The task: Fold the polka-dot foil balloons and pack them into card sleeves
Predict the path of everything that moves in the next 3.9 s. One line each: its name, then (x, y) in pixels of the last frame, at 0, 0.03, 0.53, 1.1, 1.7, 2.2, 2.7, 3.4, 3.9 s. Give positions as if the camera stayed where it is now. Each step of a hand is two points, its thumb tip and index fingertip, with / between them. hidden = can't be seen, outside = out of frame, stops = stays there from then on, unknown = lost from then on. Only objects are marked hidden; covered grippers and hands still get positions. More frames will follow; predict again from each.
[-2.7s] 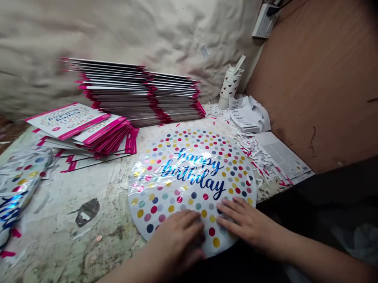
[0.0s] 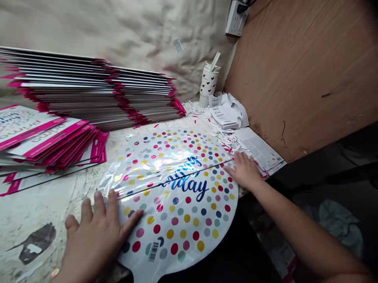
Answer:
polka-dot foil balloon: (168, 164) (168, 164) (161, 166) (139, 163) (168, 116) (152, 205) (158, 205) (149, 193) (151, 190)
right hand: (218, 169)/(226, 153) (221, 170)/(227, 153) (170, 162)/(180, 137) (133, 203)/(127, 191) (177, 125)/(176, 122) (182, 214)/(173, 214) (195, 206)/(186, 208) (183, 165)/(185, 171) (177, 191)/(175, 168)

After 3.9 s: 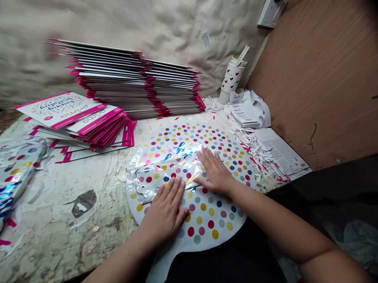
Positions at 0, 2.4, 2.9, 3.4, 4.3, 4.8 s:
polka-dot foil balloon: (171, 175) (187, 174) (187, 177) (187, 181) (212, 154) (213, 154)
pink and white card sleeve: (285, 155) (285, 155) (311, 139) (219, 192) (189, 209) (187, 213)
left hand: (186, 209)/(186, 184) (182, 181)/(178, 177) unknown
right hand: (194, 180)/(194, 159) (246, 160)/(257, 137) (331, 161)/(328, 147) (202, 186)/(205, 130) (216, 156)/(215, 154) (218, 156)/(218, 154)

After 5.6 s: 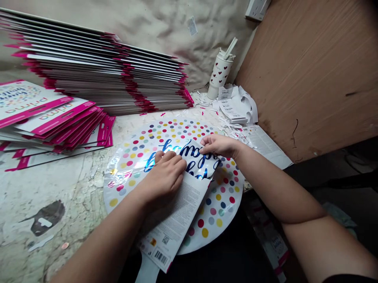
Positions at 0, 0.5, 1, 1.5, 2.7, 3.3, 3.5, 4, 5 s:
pink and white card sleeve: (174, 216) (171, 206) (179, 190) (189, 201) (172, 170) (166, 172) (164, 171) (154, 174) (175, 178)
left hand: (183, 172)/(183, 175) (179, 166)/(176, 171) (170, 172)/(168, 156) (170, 184)/(169, 205) unknown
right hand: (195, 157)/(199, 153) (193, 165)/(189, 162) (194, 149)/(189, 145) (170, 181)/(172, 183) (188, 188)/(169, 179) (183, 201)/(186, 200) (182, 202)/(169, 186) (169, 204)/(160, 195) (211, 178)/(205, 159)

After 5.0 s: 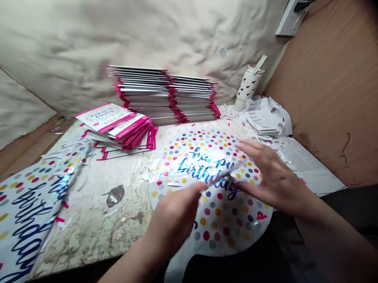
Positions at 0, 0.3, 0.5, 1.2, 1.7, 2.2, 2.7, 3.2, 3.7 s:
polka-dot foil balloon: (210, 177) (210, 177) (210, 177) (210, 177) (212, 180) (207, 176) (211, 179) (208, 176) (208, 156)
pink and white card sleeve: (207, 179) (180, 181) (63, 114) (110, 116) stops
left hand: (192, 196)/(196, 184) (136, 183)/(141, 166) (63, 141)/(68, 127) (214, 255)/(222, 241) (208, 243)/(211, 251) (201, 215)/(205, 216) (166, 221)/(186, 202) (157, 207)/(174, 193) (159, 167)/(158, 173)
right hand: (241, 183)/(235, 165) (214, 177)/(211, 152) (218, 164)/(215, 148) (241, 240)/(221, 229) (201, 202)/(194, 186) (220, 218)/(215, 217) (250, 225)/(228, 213) (265, 184)/(247, 176) (258, 162)/(255, 165)

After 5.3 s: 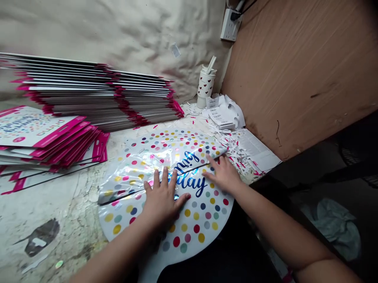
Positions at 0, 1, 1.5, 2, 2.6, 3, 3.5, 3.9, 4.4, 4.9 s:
polka-dot foil balloon: (165, 169) (158, 161) (150, 163) (137, 164) (132, 162) (132, 162) (147, 108) (157, 180) stops
left hand: (189, 192)/(176, 171) (187, 192)/(174, 174) (185, 192)/(172, 174) (164, 201)/(161, 188) (89, 210)/(100, 192) (98, 205)/(100, 199) (126, 210)/(120, 189) (127, 237)/(136, 227) (151, 220)/(163, 209) (88, 221)/(82, 207)
right hand: (201, 176)/(206, 157) (175, 148)/(192, 128) (159, 154)/(170, 122) (132, 197)/(117, 176) (125, 208)/(110, 184) (130, 190)/(121, 182) (179, 121)/(178, 124) (178, 204)/(161, 196) (179, 165)/(170, 164) (165, 203)/(148, 197)

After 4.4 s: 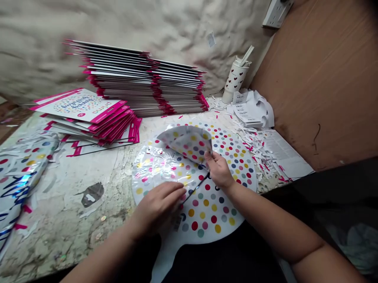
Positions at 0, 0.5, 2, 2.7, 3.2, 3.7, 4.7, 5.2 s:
polka-dot foil balloon: (184, 161) (182, 164) (175, 183) (167, 183) (173, 200) (172, 191) (167, 198) (202, 199)
left hand: (178, 199)/(188, 192) (127, 187)/(122, 176) (172, 183)/(178, 166) (170, 198)/(167, 188) (193, 183)/(196, 169) (185, 187)/(184, 169) (186, 228)/(184, 200) (184, 202)/(200, 191)
right hand: (206, 154)/(196, 153) (189, 188)/(174, 178) (205, 167)/(205, 174) (195, 166)/(198, 166) (217, 189)/(209, 193) (195, 159)/(198, 167) (199, 179)/(189, 177) (220, 188)/(220, 167)

